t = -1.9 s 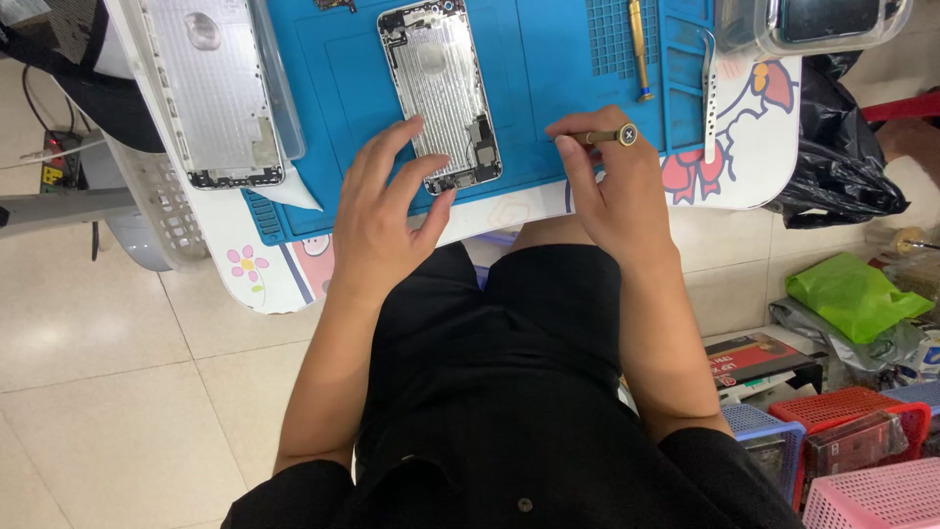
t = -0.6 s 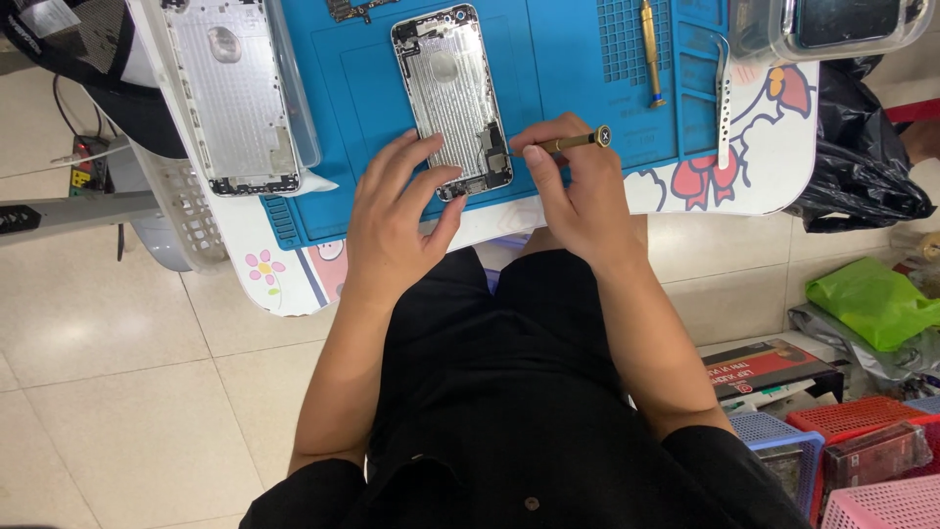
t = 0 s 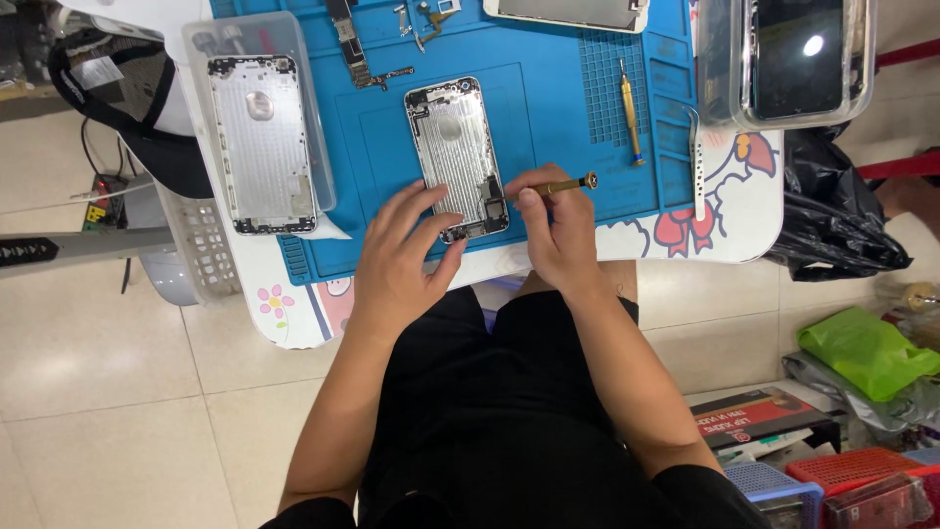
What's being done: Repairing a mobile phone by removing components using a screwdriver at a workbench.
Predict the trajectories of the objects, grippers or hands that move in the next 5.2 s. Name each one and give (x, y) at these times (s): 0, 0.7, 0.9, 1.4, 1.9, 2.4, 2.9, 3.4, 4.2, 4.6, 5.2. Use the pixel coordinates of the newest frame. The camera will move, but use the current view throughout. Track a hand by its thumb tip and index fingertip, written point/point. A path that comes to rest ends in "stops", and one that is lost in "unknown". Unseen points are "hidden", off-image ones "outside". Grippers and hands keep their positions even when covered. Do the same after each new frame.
brass screwdriver with black cross-marked cap: (555, 187) (540, 185) (539, 185) (548, 180) (552, 174) (557, 171) (541, 174) (539, 176) (526, 186) (523, 184) hidden
left hand: (462, 243)/(455, 220) (472, 233)/(458, 185) (477, 236)/(463, 180) (475, 235)/(462, 184) (471, 232)/(481, 175) (474, 232)/(482, 177) (473, 231)/(481, 176) (474, 233)/(481, 177) (473, 240)/(480, 185) stops
right hand: (523, 187)/(515, 186) (510, 184)/(504, 185) (510, 182)/(504, 179) (525, 178)/(517, 169) (528, 171)/(518, 162) (532, 169)/(524, 168) (517, 173)/(511, 173) (514, 175)/(510, 175) (496, 190)/(496, 178) (499, 191)/(523, 178) (474, 199)/(491, 189)

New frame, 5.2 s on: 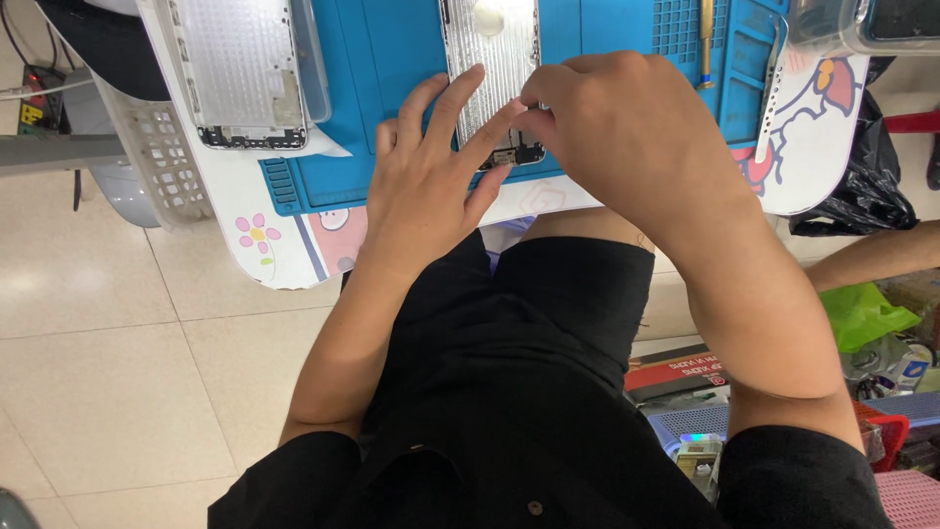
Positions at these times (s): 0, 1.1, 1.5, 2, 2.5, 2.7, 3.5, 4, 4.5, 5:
brass screwdriver with black cross-marked cap: hidden hidden hidden (570, 108) (624, 98) (635, 93) (617, 72) (615, 72) (611, 75) (594, 71)
left hand: (505, 172)/(521, 104) (503, 169)/(518, 105) (503, 170)/(521, 106) (503, 168)/(523, 100) (503, 167)/(523, 100) (503, 167)/(520, 94) (525, 158)/(540, 80) (529, 158)/(524, 88) stops
right hand: (521, 116)/(543, 104) (545, 108)/(531, 86) (511, 120)/(547, 100) (561, 120)/(545, 75) (611, 84)/(620, 96) (617, 81)/(629, 91) (631, 44)/(600, 71) (623, 45)/(600, 68) (613, 52)/(597, 71) (552, 81)/(579, 82)

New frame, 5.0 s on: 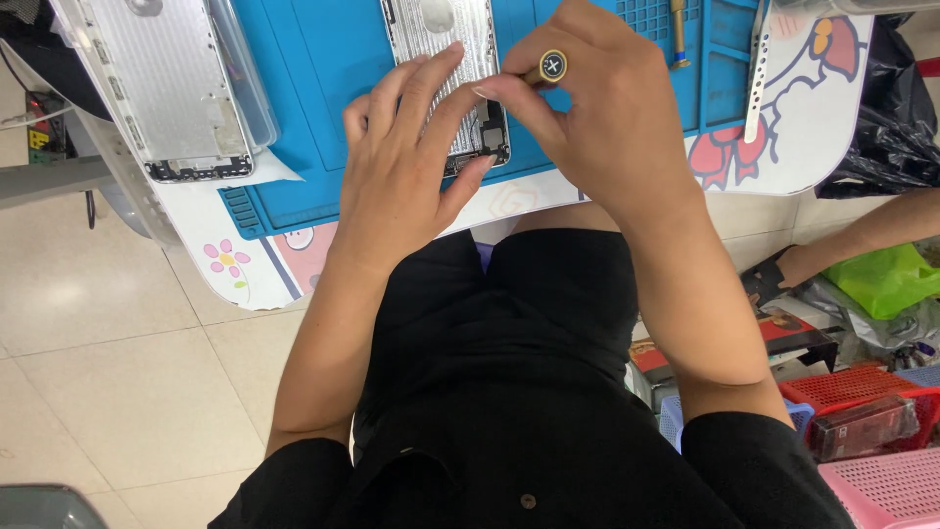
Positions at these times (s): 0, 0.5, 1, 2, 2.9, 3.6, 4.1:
brass screwdriver with black cross-marked cap: (535, 75) (525, 99) hidden hidden hidden hidden hidden
left hand: (491, 166)/(475, 91) (489, 166)/(476, 93) (487, 175)/(471, 104) (487, 171)/(474, 103) (488, 169)/(478, 117) stops
right hand: (490, 91)/(519, 88) (494, 114)/(512, 102) (475, 108)/(493, 90) (485, 112)/(496, 64) (493, 87)/(510, 63) (491, 89)/(510, 73) (496, 73)/(518, 65)

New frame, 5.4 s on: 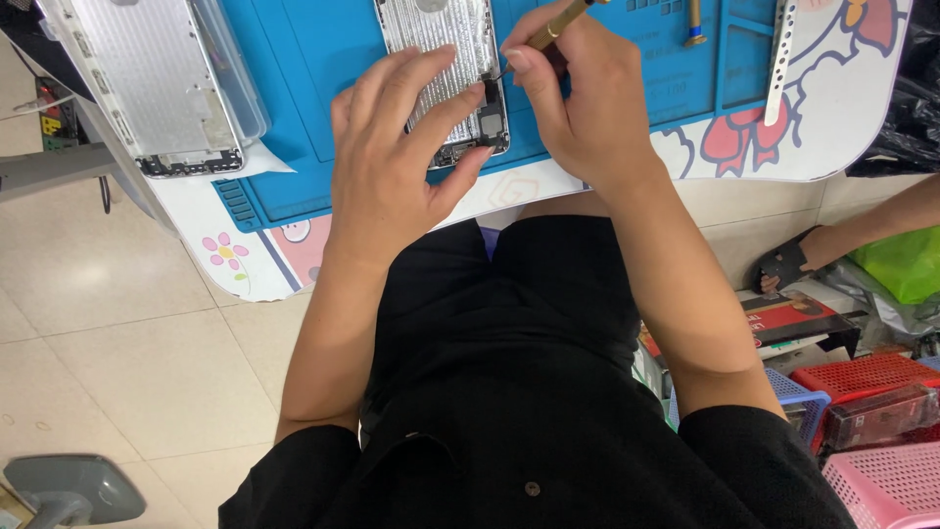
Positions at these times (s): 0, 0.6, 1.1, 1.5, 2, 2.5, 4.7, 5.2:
brass screwdriver with black cross-marked cap: (549, 31) (536, 54) (522, 49) (487, 65) (495, 61) (491, 72) hidden hidden
left hand: (490, 152)/(479, 93) (492, 152)/(477, 90) (482, 151)/(469, 94) (497, 87)/(496, 48) (526, 80)/(482, 66) (478, 75)/(483, 64) (481, 243)/(462, 114) (480, 240)/(460, 110)
right hand: (519, 52)/(524, 52) (498, 71)/(496, 59) (513, 68)/(500, 68) (508, 81)/(519, 42) (503, 79)/(512, 61) (505, 81)/(508, 76) unknown

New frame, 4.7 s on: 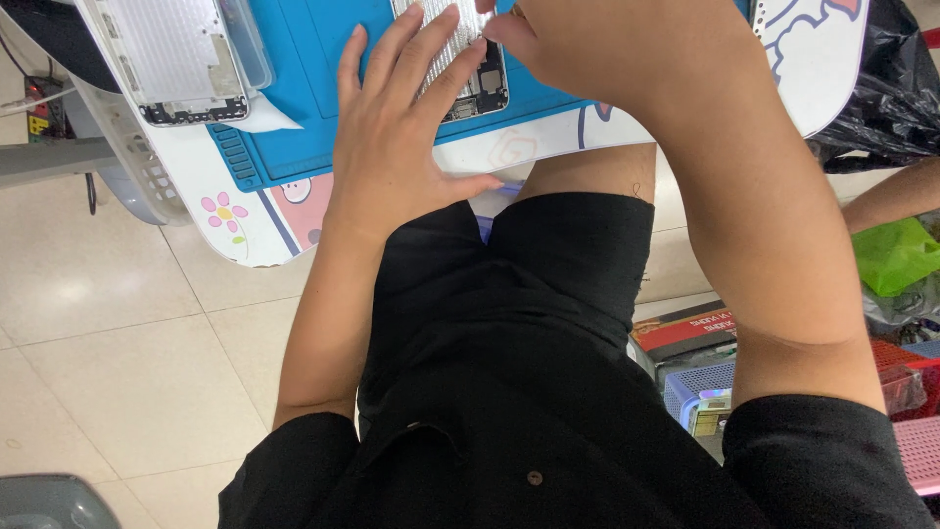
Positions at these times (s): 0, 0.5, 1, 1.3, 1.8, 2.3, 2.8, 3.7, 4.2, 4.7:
brass screwdriver with black cross-marked cap: hidden hidden (558, 5) (580, 32) (567, 23) (566, 32) (559, 46) (517, 56) (494, 61) (525, 51)

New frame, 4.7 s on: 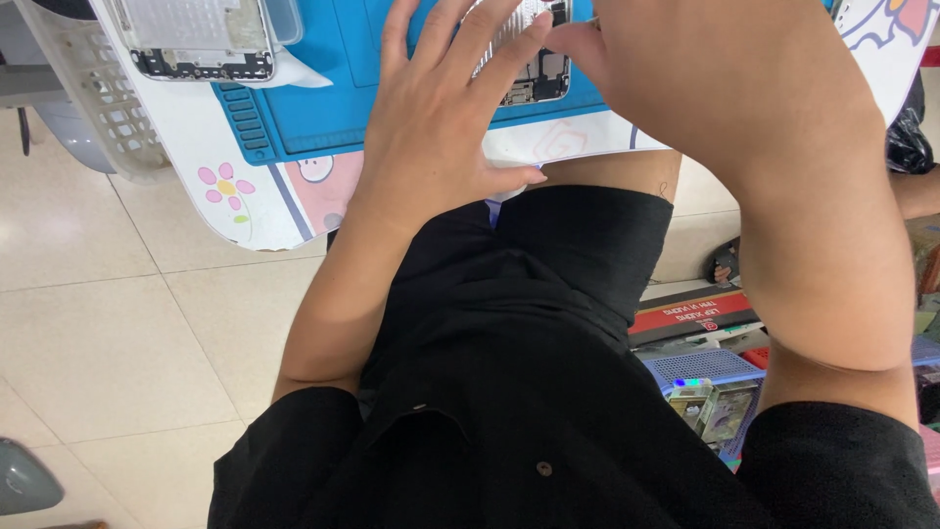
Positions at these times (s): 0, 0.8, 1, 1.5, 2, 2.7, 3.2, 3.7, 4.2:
brass screwdriver with black cross-marked cap: (607, 28) (672, 15) (679, 21) (650, 12) (624, 5) stops
left hand: (535, 177)/(549, 21) (541, 184)/(553, 21) (549, 180)/(552, 20) (545, 131)/(547, 10) (553, 46)/(554, 2) (554, 34)/(561, 7) (558, 30)/(553, 27) stops

